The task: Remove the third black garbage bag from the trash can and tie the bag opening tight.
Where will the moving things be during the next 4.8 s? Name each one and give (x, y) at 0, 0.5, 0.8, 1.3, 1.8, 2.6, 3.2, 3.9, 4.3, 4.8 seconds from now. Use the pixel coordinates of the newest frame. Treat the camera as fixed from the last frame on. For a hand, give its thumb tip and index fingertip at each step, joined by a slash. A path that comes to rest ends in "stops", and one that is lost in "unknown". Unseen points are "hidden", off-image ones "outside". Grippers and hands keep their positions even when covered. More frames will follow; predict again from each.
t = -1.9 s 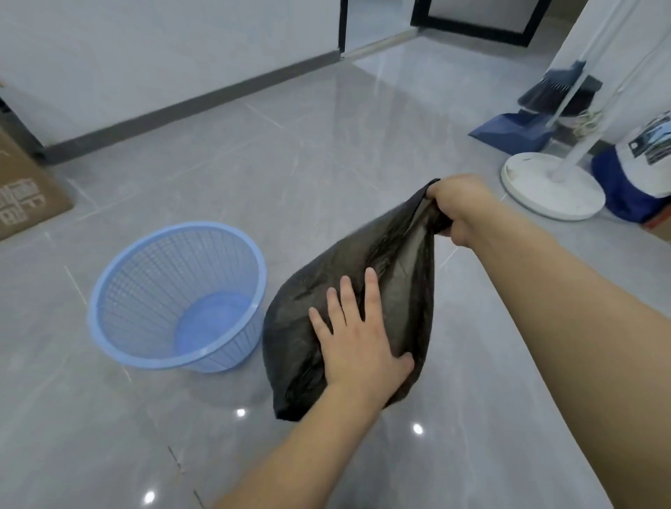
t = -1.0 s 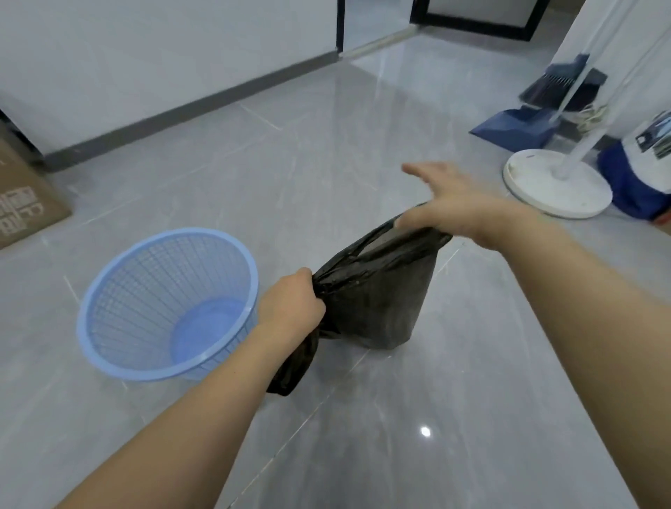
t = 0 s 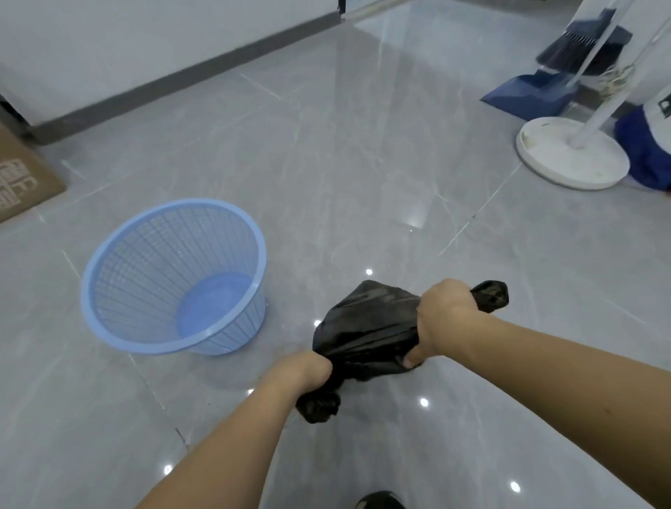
black garbage bag: (367, 331) (380, 312) (379, 273) (381, 316) (378, 306) (367, 312) (363, 319) (398, 304) (407, 303) (410, 326)
left hand: (326, 374)/(319, 379) (327, 324)/(330, 338) (338, 309)/(324, 303) (328, 295)/(344, 286) (335, 369)/(334, 363) (332, 338)/(323, 335) (316, 313)/(311, 317) (372, 292)/(363, 301) (381, 271)/(388, 275) (401, 295)/(398, 277)
right hand: (401, 362)/(444, 327) (412, 284)/(437, 285) (428, 271)/(443, 275) (428, 368)/(453, 378) (427, 286)/(421, 289) (384, 318)/(364, 296) (346, 348)/(355, 354) (427, 278)/(424, 272) (432, 304)/(424, 303) (436, 293)/(425, 284)

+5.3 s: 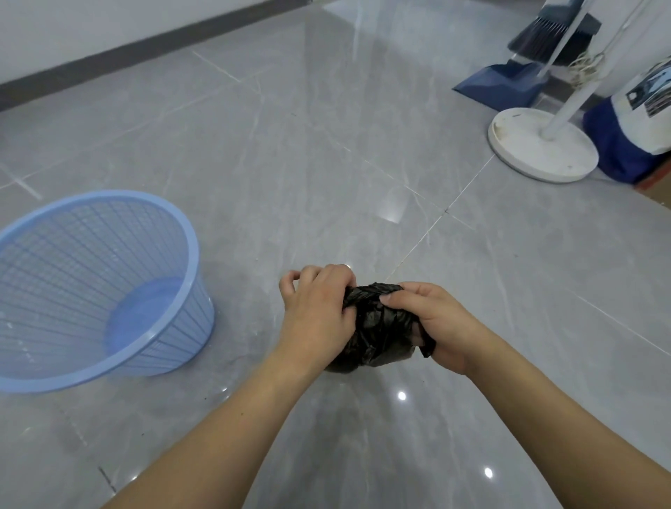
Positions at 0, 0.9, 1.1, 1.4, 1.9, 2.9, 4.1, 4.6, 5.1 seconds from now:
black garbage bag: (375, 327) (357, 330) (358, 335) (361, 330) (348, 332) (369, 327) (342, 315) (346, 348) (348, 362)
left hand: (344, 301)/(353, 291) (324, 302)/(336, 294) (322, 308)/(331, 282) (338, 335)/(336, 309) (308, 289)/(317, 302) (307, 323)/(285, 350) (300, 307)/(319, 320) (318, 295)/(323, 303) (324, 316)/(333, 323)
right hand: (381, 300)/(372, 307) (371, 300)/(363, 290) (376, 301)/(382, 308) (370, 298)/(384, 307) (374, 289)/(363, 296) (413, 281)/(441, 304) (378, 328)/(370, 318) (373, 345)/(368, 343) (378, 336)/(361, 323)

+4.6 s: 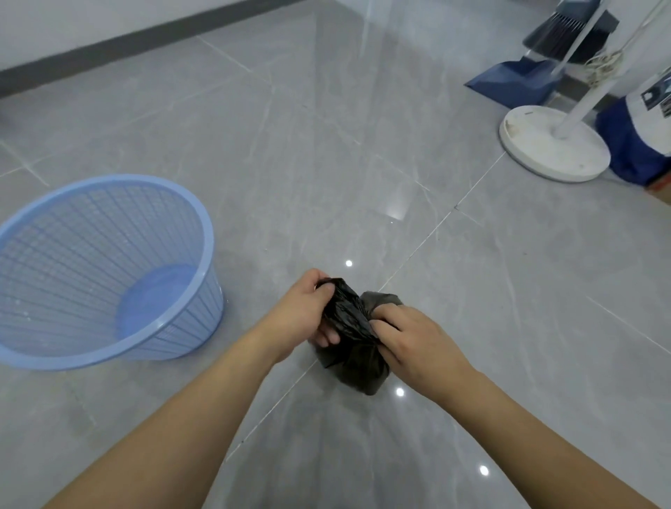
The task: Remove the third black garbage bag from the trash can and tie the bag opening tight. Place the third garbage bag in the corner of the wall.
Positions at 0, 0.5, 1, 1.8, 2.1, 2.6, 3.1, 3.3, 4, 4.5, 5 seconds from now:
black garbage bag: (356, 338) (359, 352) (362, 362) (365, 343) (351, 337) (334, 340) (337, 334) (340, 340) outside hidden hidden
left hand: (330, 285)/(336, 293) (335, 306)/(344, 313) (341, 319)/(352, 321) (360, 330)/(356, 329) (313, 304)/(319, 307) (311, 317)/(297, 339) (322, 303)/(310, 281) (310, 313)/(320, 314) outside unknown
right hand: (383, 336)/(378, 334) (389, 327)/(373, 313) (373, 326)/(370, 330) (379, 308)/(371, 322) (377, 278)/(382, 294) (361, 303)/(374, 315) (351, 303)/(364, 282) (362, 305)/(372, 299) outside unknown

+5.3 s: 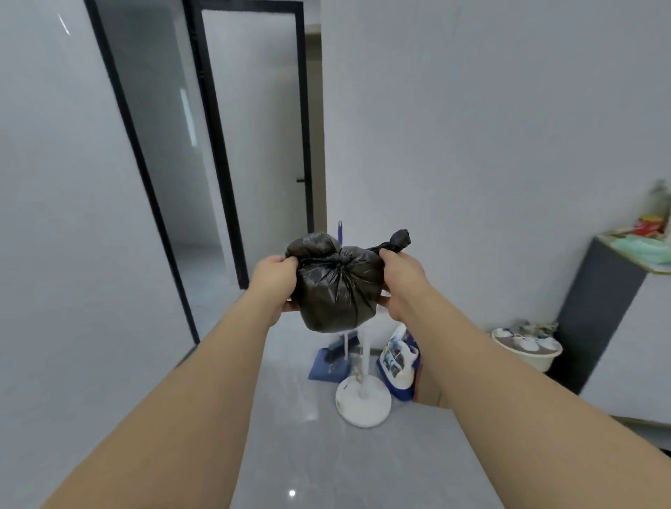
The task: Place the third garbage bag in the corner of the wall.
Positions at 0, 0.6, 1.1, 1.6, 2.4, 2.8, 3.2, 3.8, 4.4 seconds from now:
black garbage bag: (337, 282) (658, 310) outside outside hidden hidden outside outside outside
left hand: (296, 260)/(304, 261) (596, 268)/(610, 275) outside outside unknown
right hand: (381, 254)/(372, 251) outside outside unknown

